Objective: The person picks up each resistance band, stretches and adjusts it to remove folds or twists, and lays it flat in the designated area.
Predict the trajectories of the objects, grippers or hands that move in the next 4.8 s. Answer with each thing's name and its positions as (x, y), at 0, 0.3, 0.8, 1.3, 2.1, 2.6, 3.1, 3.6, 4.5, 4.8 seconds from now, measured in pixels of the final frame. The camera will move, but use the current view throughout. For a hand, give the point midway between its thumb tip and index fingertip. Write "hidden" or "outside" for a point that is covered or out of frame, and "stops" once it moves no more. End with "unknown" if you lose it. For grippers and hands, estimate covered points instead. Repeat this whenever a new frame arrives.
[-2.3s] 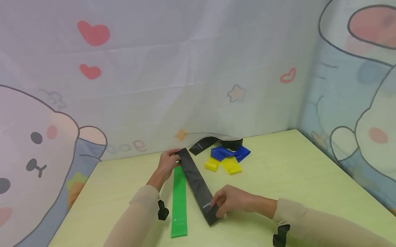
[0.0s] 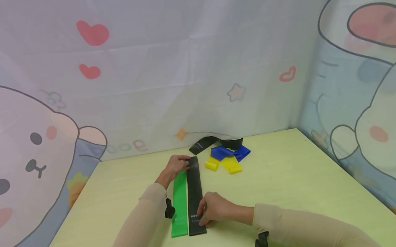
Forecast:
right hand: (198, 215) (198, 216) (198, 216) (198, 217) (198, 216) (199, 216) (198, 216) (198, 216) (198, 223) (200, 225)

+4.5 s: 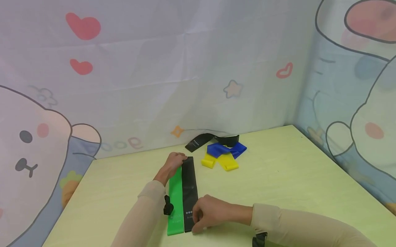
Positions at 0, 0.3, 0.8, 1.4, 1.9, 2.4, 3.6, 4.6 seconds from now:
left hand: (186, 153) (186, 153) (186, 154) (187, 154) (186, 153) (185, 153) (187, 143) (191, 147)
right hand: (194, 221) (196, 223) (196, 223) (196, 222) (197, 219) (199, 210) (215, 156) (228, 144)

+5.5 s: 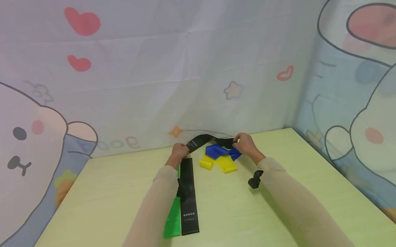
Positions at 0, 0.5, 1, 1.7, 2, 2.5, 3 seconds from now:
left hand: (186, 145) (188, 146) (189, 146) (188, 143) (188, 143) (185, 151) (187, 157)
right hand: (230, 142) (231, 142) (230, 142) (232, 132) (230, 128) (229, 127) (226, 121)

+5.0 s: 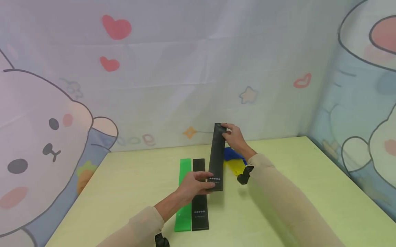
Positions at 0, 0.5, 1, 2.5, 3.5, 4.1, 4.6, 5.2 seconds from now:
black resistance band: (217, 154) (214, 162) (212, 170) (213, 186) stops
left hand: (212, 176) (211, 181) (212, 188) (213, 203) (212, 203) (213, 204) (214, 205) (213, 207)
right hand: (219, 129) (215, 136) (211, 143) (208, 156) stops

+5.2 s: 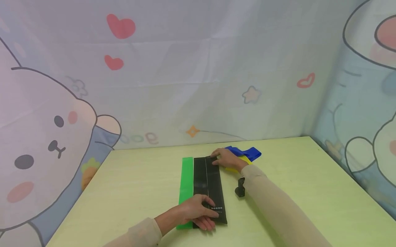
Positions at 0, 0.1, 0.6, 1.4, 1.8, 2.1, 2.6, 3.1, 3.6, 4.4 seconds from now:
left hand: (215, 205) (215, 206) (216, 207) (216, 208) (216, 209) (216, 210) (215, 211) (215, 204) (215, 187) (218, 160)
right hand: (209, 158) (209, 158) (209, 158) (210, 158) (209, 158) (209, 158) (209, 158) (209, 151) (215, 145) (230, 142)

